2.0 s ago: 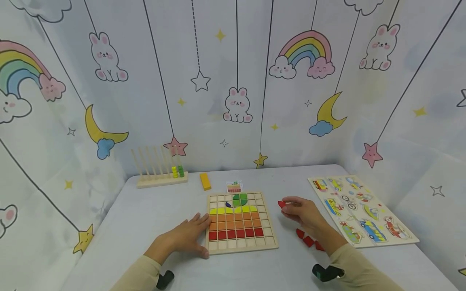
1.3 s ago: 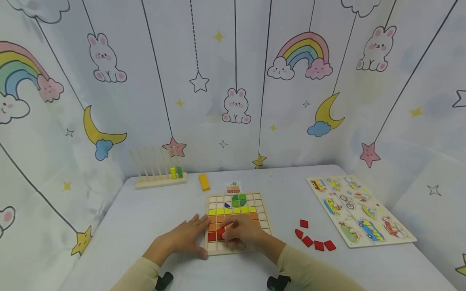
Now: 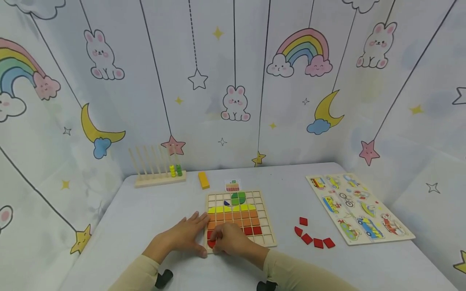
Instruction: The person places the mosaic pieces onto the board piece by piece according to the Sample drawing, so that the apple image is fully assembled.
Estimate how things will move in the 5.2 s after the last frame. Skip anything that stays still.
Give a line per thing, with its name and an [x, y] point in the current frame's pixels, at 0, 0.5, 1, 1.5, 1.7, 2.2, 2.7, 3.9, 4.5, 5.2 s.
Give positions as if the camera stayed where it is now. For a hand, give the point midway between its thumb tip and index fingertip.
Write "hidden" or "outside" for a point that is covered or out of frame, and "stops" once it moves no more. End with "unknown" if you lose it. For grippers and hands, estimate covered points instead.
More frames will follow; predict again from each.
red square mosaic tile: [303, 221] [303, 221] [303, 221] [302, 219] [297, 209] [263, 207] [225, 239] [221, 243] stops
red square mosaic tile: [318, 243] [318, 243] [318, 243] [318, 243] [318, 243] [318, 243] [318, 243] [318, 243] [318, 242] [320, 229]
right hand: [212, 248] [218, 237] [305, 217] [303, 219] [298, 205] [265, 205] [225, 242] [255, 220] [317, 242] [316, 226]

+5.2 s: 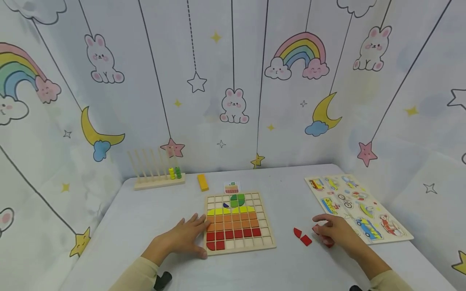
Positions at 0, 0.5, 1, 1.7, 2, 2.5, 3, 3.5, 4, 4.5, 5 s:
red square mosaic tile: [318, 230] [284, 207] [237, 234] [230, 243] stops
red square mosaic tile: [327, 243] [327, 243] [327, 243] [327, 243] [327, 243] [327, 242] [327, 241] [318, 224] [289, 210] [263, 217] [242, 239]
right hand: [315, 227] [287, 206] [237, 237] [231, 247] [231, 245] [293, 222] [325, 244] [317, 222] [291, 208] [265, 217] [240, 242]

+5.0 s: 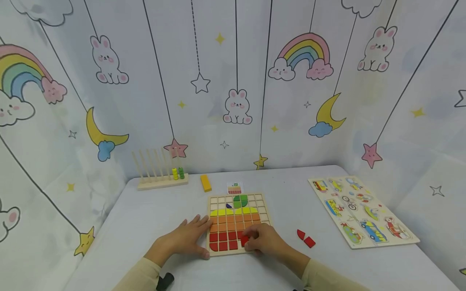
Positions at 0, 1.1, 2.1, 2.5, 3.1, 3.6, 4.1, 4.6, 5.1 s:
red square mosaic tile: [309, 242] [308, 239] [299, 216] [273, 216] [252, 240] stops
right hand: [243, 243] [309, 244] [301, 215] [276, 215] [251, 244] [252, 245] [252, 246] [289, 226] [301, 237]

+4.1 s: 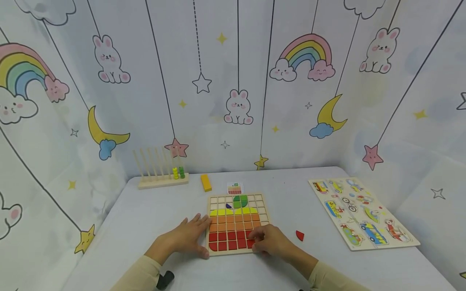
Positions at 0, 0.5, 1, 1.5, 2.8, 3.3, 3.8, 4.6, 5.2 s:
red quarter-circle mosaic tile: [300, 235] [300, 235] [299, 233] [298, 224] [279, 217] [270, 223] [264, 238] [259, 242] [259, 243]
right hand: [251, 246] [288, 227] [300, 238] [297, 226] [281, 214] [272, 220] [264, 237] [262, 243] [256, 239]

